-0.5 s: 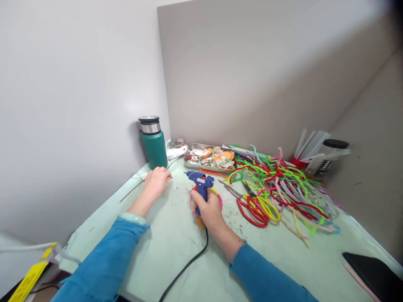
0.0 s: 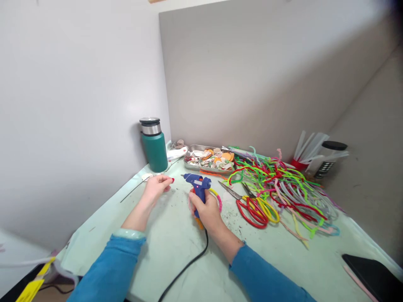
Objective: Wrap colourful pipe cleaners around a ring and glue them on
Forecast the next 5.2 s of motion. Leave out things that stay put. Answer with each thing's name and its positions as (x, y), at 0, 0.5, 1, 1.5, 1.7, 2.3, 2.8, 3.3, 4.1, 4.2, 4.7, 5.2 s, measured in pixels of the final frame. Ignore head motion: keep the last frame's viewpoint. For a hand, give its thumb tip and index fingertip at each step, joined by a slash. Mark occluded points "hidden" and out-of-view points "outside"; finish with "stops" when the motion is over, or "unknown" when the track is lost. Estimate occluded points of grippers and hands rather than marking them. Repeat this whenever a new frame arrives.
blue hot glue gun: (199, 185) (195, 189) (194, 189) (195, 189) (194, 190) (179, 192) (140, 194) stops
small red pipe cleaner coil: (173, 180) (172, 181) (173, 181) (173, 181) (172, 181) (133, 169) (120, 168) (200, 177) (200, 181) stops
multicoloured pipe cleaner headband ring: (213, 192) (213, 192) (213, 192) (213, 192) (213, 192) (213, 192) (213, 192) (205, 189) (208, 185) (208, 186) (209, 186) (206, 184)
left hand: (173, 179)/(171, 181) (173, 181)/(172, 181) (174, 181)/(173, 181) (174, 180)/(174, 181) (174, 180)/(173, 181) (133, 170)/(134, 170) (118, 170)/(122, 169) (199, 176)/(198, 178) (199, 181)/(201, 183) (200, 182)/(201, 183) (200, 183)/(203, 185) (195, 178)/(202, 174)
right hand: (193, 193)/(191, 194) (187, 198)/(188, 199) (187, 199)/(187, 200) (188, 199)/(188, 197) (187, 199)/(188, 197) (172, 203)/(179, 203) (140, 204)/(145, 193) (218, 197)/(221, 197) (213, 193)/(212, 194) stops

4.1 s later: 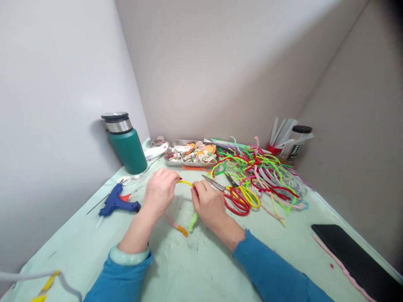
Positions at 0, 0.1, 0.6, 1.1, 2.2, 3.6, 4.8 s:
multicoloured pipe cleaner headband ring: (186, 183) (186, 183) (187, 184) (183, 182) (187, 186) (192, 181) (190, 175)
left hand: (178, 179)/(181, 180) (179, 180)/(182, 181) (180, 181)/(184, 183) (173, 177)/(181, 172) (184, 185)/(186, 185) (184, 186)/(188, 181) (186, 181)/(185, 175)
right hand: (195, 189)/(194, 190) (195, 190)/(194, 191) (195, 190)/(194, 191) (195, 189)/(194, 189) (196, 191)/(193, 191) (201, 184)/(198, 184) (204, 183)/(202, 176)

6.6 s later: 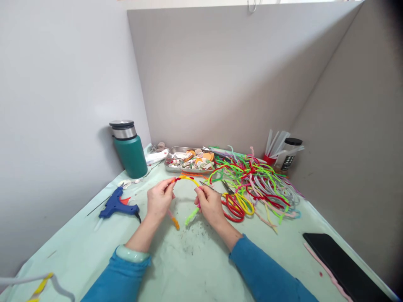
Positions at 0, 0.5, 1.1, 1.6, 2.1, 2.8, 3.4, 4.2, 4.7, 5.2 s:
multicoloured pipe cleaner headband ring: (186, 178) (184, 179) (178, 174) (179, 171) (188, 173) (192, 186) (187, 182) (188, 182) (188, 176) (188, 182)
long lime green pipe cleaner: hidden hidden hidden hidden hidden hidden hidden (276, 209) (298, 169) (231, 185)
left hand: (174, 183)/(176, 179) (173, 183)/(170, 176) (191, 190)/(191, 187) (188, 189)/(189, 192) (188, 194)/(190, 198) (189, 200)/(187, 203) (185, 196)/(185, 202) (187, 197)/(186, 200) (186, 198)/(188, 197) (186, 199)/(188, 201)
right hand: (199, 189)/(196, 197) (196, 190)/(192, 194) (193, 193)/(189, 191) (191, 197)/(187, 193) (197, 195)/(191, 192) (201, 198)/(196, 194) (286, 197)/(282, 191) (286, 211)/(290, 206) (299, 195)/(300, 198) (258, 201)/(259, 203)

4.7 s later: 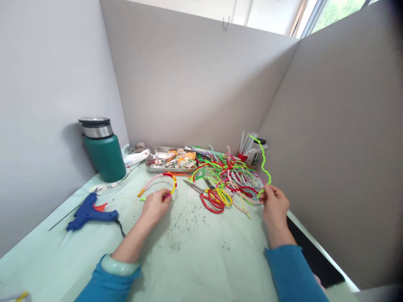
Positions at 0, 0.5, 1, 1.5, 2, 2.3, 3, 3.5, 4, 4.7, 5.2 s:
multicoloured pipe cleaner headband ring: (171, 175) (172, 181) (173, 182) (172, 184) (172, 183) (173, 183) (174, 185) (173, 185) (169, 183) stops
long lime green pipe cleaner: (263, 164) (212, 181) (227, 176) hidden hidden hidden hidden hidden hidden hidden hidden
short green pipe cleaner: hidden hidden hidden hidden hidden hidden (193, 147) (202, 134) (188, 186) (191, 198) (192, 195)
left hand: (170, 197)/(172, 196) (170, 199)/(173, 200) (170, 199)/(172, 201) (170, 200)/(172, 201) (170, 199)/(173, 200) (170, 200)/(173, 201) (170, 200)/(172, 205) (170, 199)/(171, 205) (185, 192)/(185, 190) (188, 201)/(189, 202) (190, 197)/(189, 202)
right hand: (264, 184)/(265, 186) (235, 192)/(236, 195) (241, 187)/(242, 188) (200, 182)/(199, 184) (207, 182)/(205, 183) (204, 184)/(204, 184) (196, 145)/(196, 147) (203, 136)/(203, 138) (193, 182)/(195, 187) (195, 192)/(194, 197) (198, 190)/(198, 191)

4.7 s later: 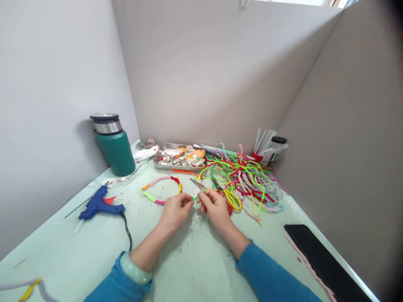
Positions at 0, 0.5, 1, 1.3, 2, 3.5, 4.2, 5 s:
short green pipe cleaner: (196, 199) (197, 196) (190, 196) (183, 205) (190, 204) (193, 200) (193, 198) (195, 196)
left hand: (193, 202)/(194, 202) (195, 199)/(194, 203) (185, 194)/(185, 198) (185, 190)/(185, 199) (194, 200)/(193, 202) (190, 201)/(190, 205) (188, 199)/(188, 202) (189, 196)/(189, 202)
right hand: (201, 193)/(200, 198) (204, 191)/(204, 193) (200, 201)/(197, 201) (189, 219)/(180, 215) (197, 203)/(191, 200) (199, 203)/(197, 203) (201, 198)/(199, 203) (208, 194)/(206, 199)

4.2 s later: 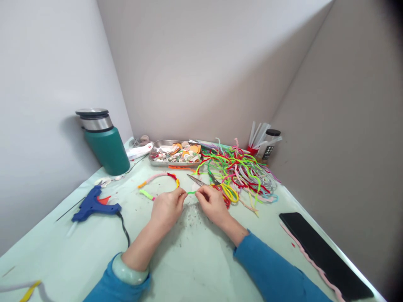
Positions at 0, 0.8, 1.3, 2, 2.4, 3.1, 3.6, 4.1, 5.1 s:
left hand: (186, 195)/(186, 198) (187, 191)/(187, 197) (183, 187)/(181, 189) (186, 196)/(188, 202) (187, 196)/(186, 203) (187, 196)/(186, 205) (187, 198)/(188, 204) (187, 196)/(189, 202) (191, 197)/(189, 199)
right hand: (199, 193)/(198, 198) (206, 188)/(205, 193) (208, 187)/(208, 193) (196, 196)/(193, 197) (194, 199)/(194, 201) (197, 193)/(193, 191) (194, 198)/(192, 198) (193, 196)/(191, 196) (192, 194)/(194, 197)

